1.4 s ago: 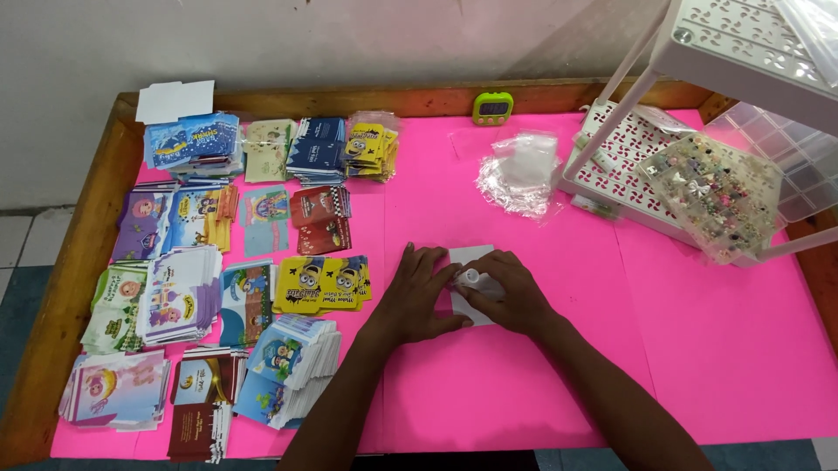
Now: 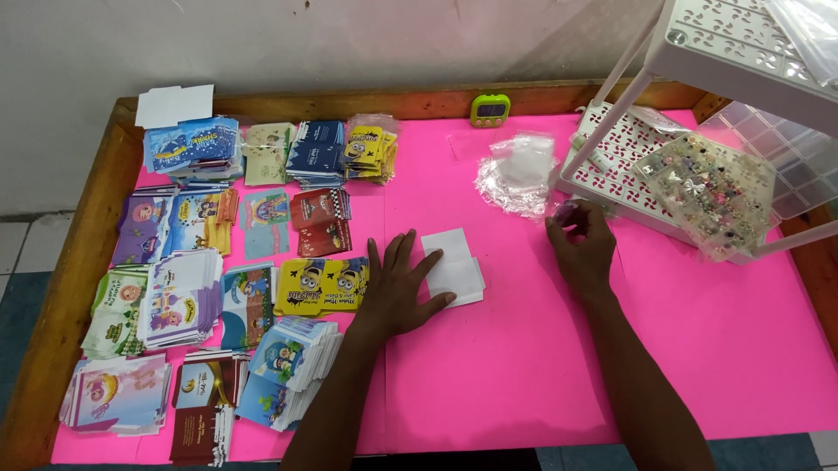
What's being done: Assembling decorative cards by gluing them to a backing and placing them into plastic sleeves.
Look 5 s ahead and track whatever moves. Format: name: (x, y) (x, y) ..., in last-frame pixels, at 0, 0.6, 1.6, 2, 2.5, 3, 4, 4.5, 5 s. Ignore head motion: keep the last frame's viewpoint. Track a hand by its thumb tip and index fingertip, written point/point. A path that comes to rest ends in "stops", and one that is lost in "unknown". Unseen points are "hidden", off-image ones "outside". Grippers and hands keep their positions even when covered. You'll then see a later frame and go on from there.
left hand: (452, 297)/(440, 254) (453, 297)/(440, 254) (451, 295)/(447, 257) (451, 295)/(447, 258) (457, 307)/(446, 258) (451, 289)/(447, 258) (452, 288)/(447, 259) (447, 278)/(427, 244) (447, 275)/(424, 240)
right hand: (548, 220)/(565, 212) (558, 216)/(611, 191) (488, 275)/(475, 268) (493, 284)/(479, 291) (477, 277)/(468, 264) (477, 277)/(469, 265) (466, 286)/(472, 266) stops

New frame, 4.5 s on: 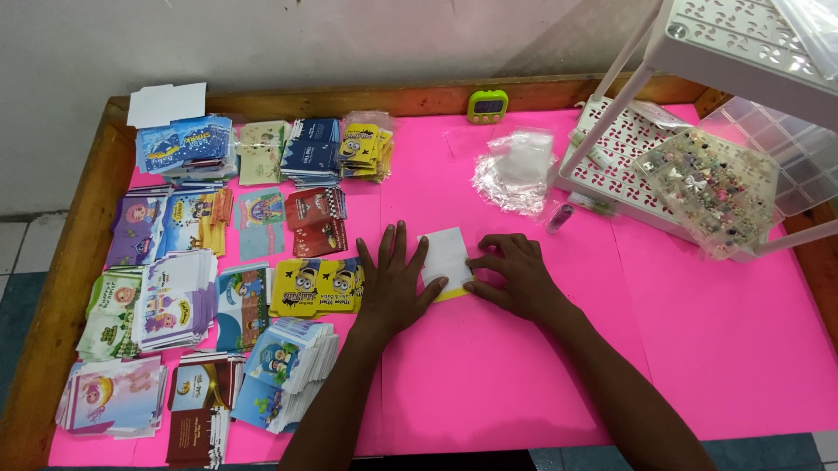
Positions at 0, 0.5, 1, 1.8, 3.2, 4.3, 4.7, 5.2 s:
yellow Minion card: (445, 264) (445, 265) (446, 270) (452, 277) (449, 280) (456, 272) (470, 277) (472, 256)
left hand: (445, 277)/(424, 242) (445, 274)/(421, 238) (445, 272)/(433, 239) (446, 298)/(449, 285) (434, 279)/(436, 269) (444, 268)/(442, 259) (459, 279)/(458, 276) (447, 238)/(448, 232)
right hand: (471, 285)/(472, 266) (471, 285)/(472, 266) (469, 285)/(470, 266) (470, 296)/(474, 264) (472, 283)/(463, 260) (465, 289)/(463, 273) (474, 269)/(471, 257) (498, 252)/(488, 246)

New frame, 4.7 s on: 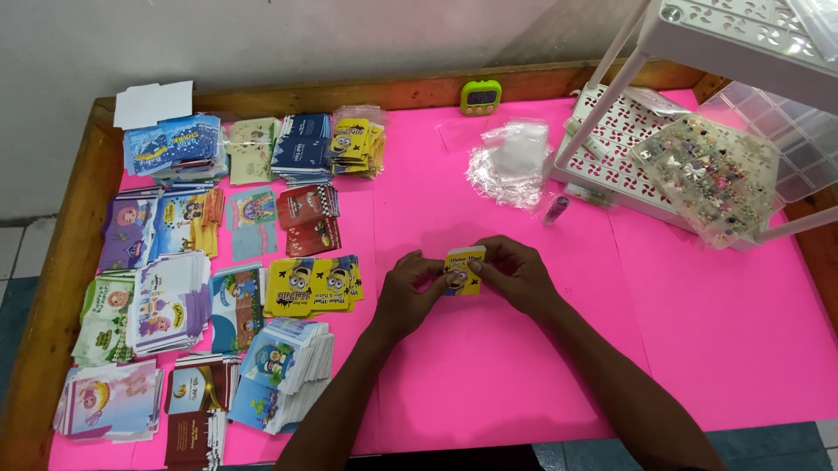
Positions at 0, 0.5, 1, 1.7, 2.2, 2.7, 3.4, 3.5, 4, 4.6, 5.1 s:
yellow Minion card: (463, 272) (466, 251) (469, 239) (462, 230) (461, 244) (459, 257) (460, 258) (458, 260) (458, 272) (459, 263) (493, 222)
clear plastic sleeve: (460, 133) (460, 133) (460, 133) (456, 244) (463, 254) (456, 250) (457, 254) (456, 255) (462, 259) (458, 249) (474, 274)
left hand: (453, 275)/(452, 272) (440, 233)/(441, 227) (460, 174)/(450, 158) (442, 245)/(440, 226) (451, 245)/(452, 242) (449, 239)/(449, 246) (447, 242)/(449, 234) (442, 240)/(443, 235) (453, 250)/(454, 252) (448, 244)/(454, 248) (460, 270)/(460, 271)
right hand: (467, 265)/(464, 252) (492, 246)/(481, 241) (493, 239)/(484, 231) (472, 263)/(474, 237) (479, 254)/(478, 251) (479, 255)/(478, 261) (482, 253)/(478, 262) (481, 254)/(479, 266) (477, 262)/(475, 276) (480, 259)/(477, 270) (517, 233)/(537, 204)

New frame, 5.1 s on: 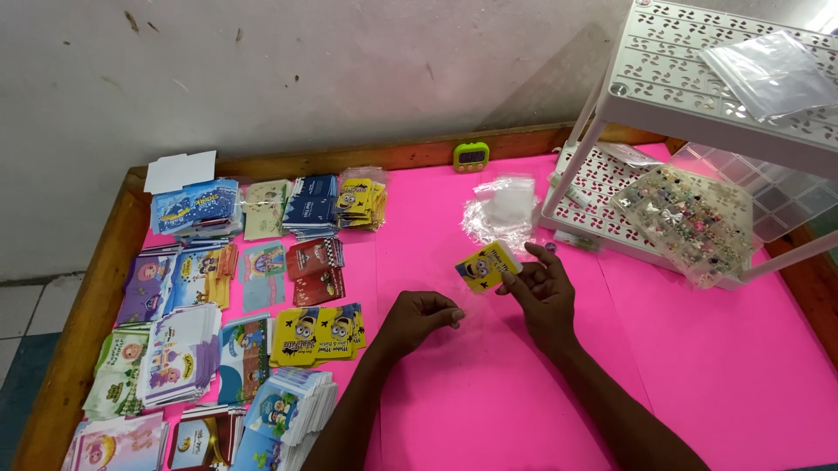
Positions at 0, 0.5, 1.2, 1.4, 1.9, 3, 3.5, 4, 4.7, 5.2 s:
yellow Minion card: (487, 267) (480, 280) (481, 289) (483, 291) (486, 306) (469, 300) (456, 309) (465, 304) (465, 306) (460, 311)
left hand: (459, 314)/(459, 315) (456, 313)/(461, 316) (455, 303)/(458, 306) (458, 304)/(460, 304) (457, 307)/(461, 308) (460, 300)/(465, 299) stops
right hand: (510, 277)/(527, 249) (500, 289)/(506, 272) (499, 294)/(498, 285) (488, 297)/(490, 294) (487, 300)/(486, 300) (490, 294)/(486, 288) (475, 307)/(472, 293) (477, 302)/(477, 287) (483, 300)/(481, 291) (477, 306)/(472, 295)

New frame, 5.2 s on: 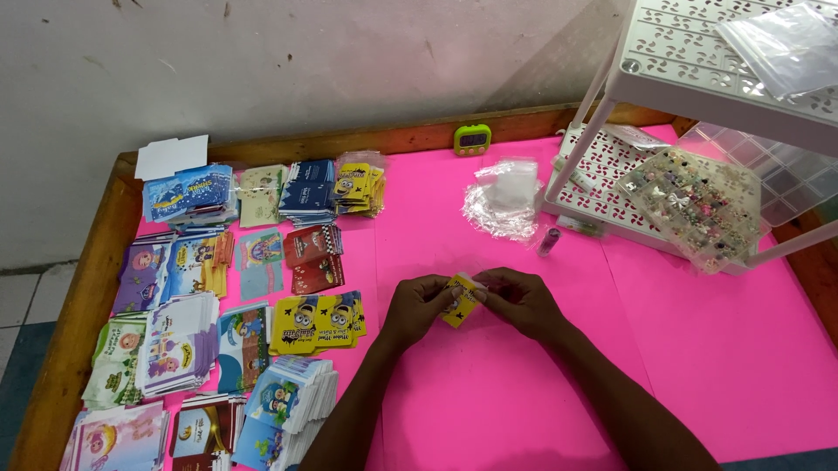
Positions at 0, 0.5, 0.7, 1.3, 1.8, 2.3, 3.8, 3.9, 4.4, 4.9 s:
yellow Minion card: (460, 300) (465, 278) (467, 273) (438, 255) (404, 242) (406, 243) (358, 184) stops
clear plastic sleeve: (461, 298) (466, 275) (468, 271) (439, 253) (405, 239) (407, 240) (359, 181) stops
left hand: (461, 290)/(464, 287) (457, 286)/(460, 278) (452, 283)/(453, 270) (423, 273)/(431, 261) (402, 261)/(399, 245) (399, 262)/(396, 244) (371, 194)/(346, 195) (370, 199)/(344, 193) (361, 339)/(340, 308) (328, 330)/(329, 332)
right hand: (477, 295)/(472, 284) (482, 284)/(482, 275) (481, 280)/(482, 276) (481, 275)/(488, 251) (479, 278)/(483, 257) (480, 277)/(483, 258) (479, 278)/(477, 272) (482, 277)/(480, 272) (477, 285)/(476, 282) (478, 287)/(477, 282)

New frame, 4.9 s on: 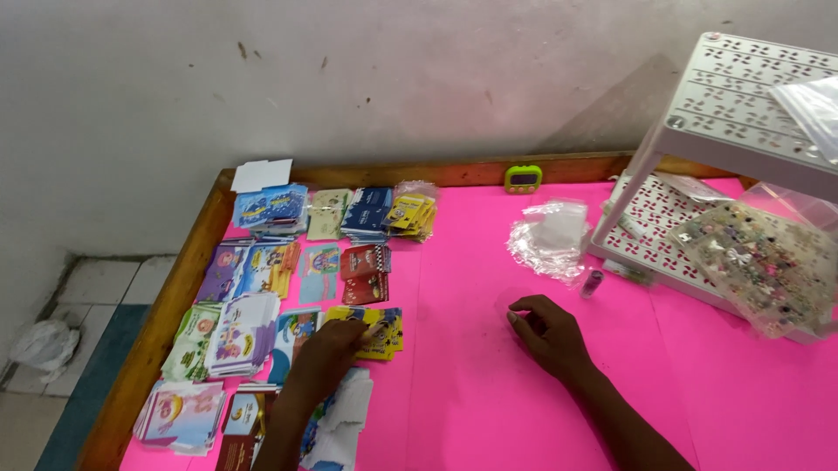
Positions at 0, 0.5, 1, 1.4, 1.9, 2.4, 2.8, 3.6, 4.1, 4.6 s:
glue stick: (592, 283) (592, 283) (592, 283) (592, 283) (581, 289) (534, 310) (525, 321) (517, 342) (498, 360) (519, 347)
yellow Minion card: (363, 330) (512, 326) (501, 330) (500, 337) (494, 337) (488, 335) stops
left hand: (368, 338)/(368, 341) (484, 332)/(497, 329) (489, 336)/(492, 325) (479, 339)/(492, 327) (480, 343)/(492, 329) (490, 348)/(493, 326) (490, 347)/(493, 326) (486, 342)/(492, 327) stops
right hand: (513, 317)/(513, 312) (511, 337)/(502, 313) (508, 320)/(517, 294) (548, 297)/(571, 290) (558, 290)/(575, 291) (521, 320)/(523, 304) (517, 330)/(514, 313) (511, 352)/(502, 339) (492, 368)/(486, 358) (514, 357)/(511, 348)

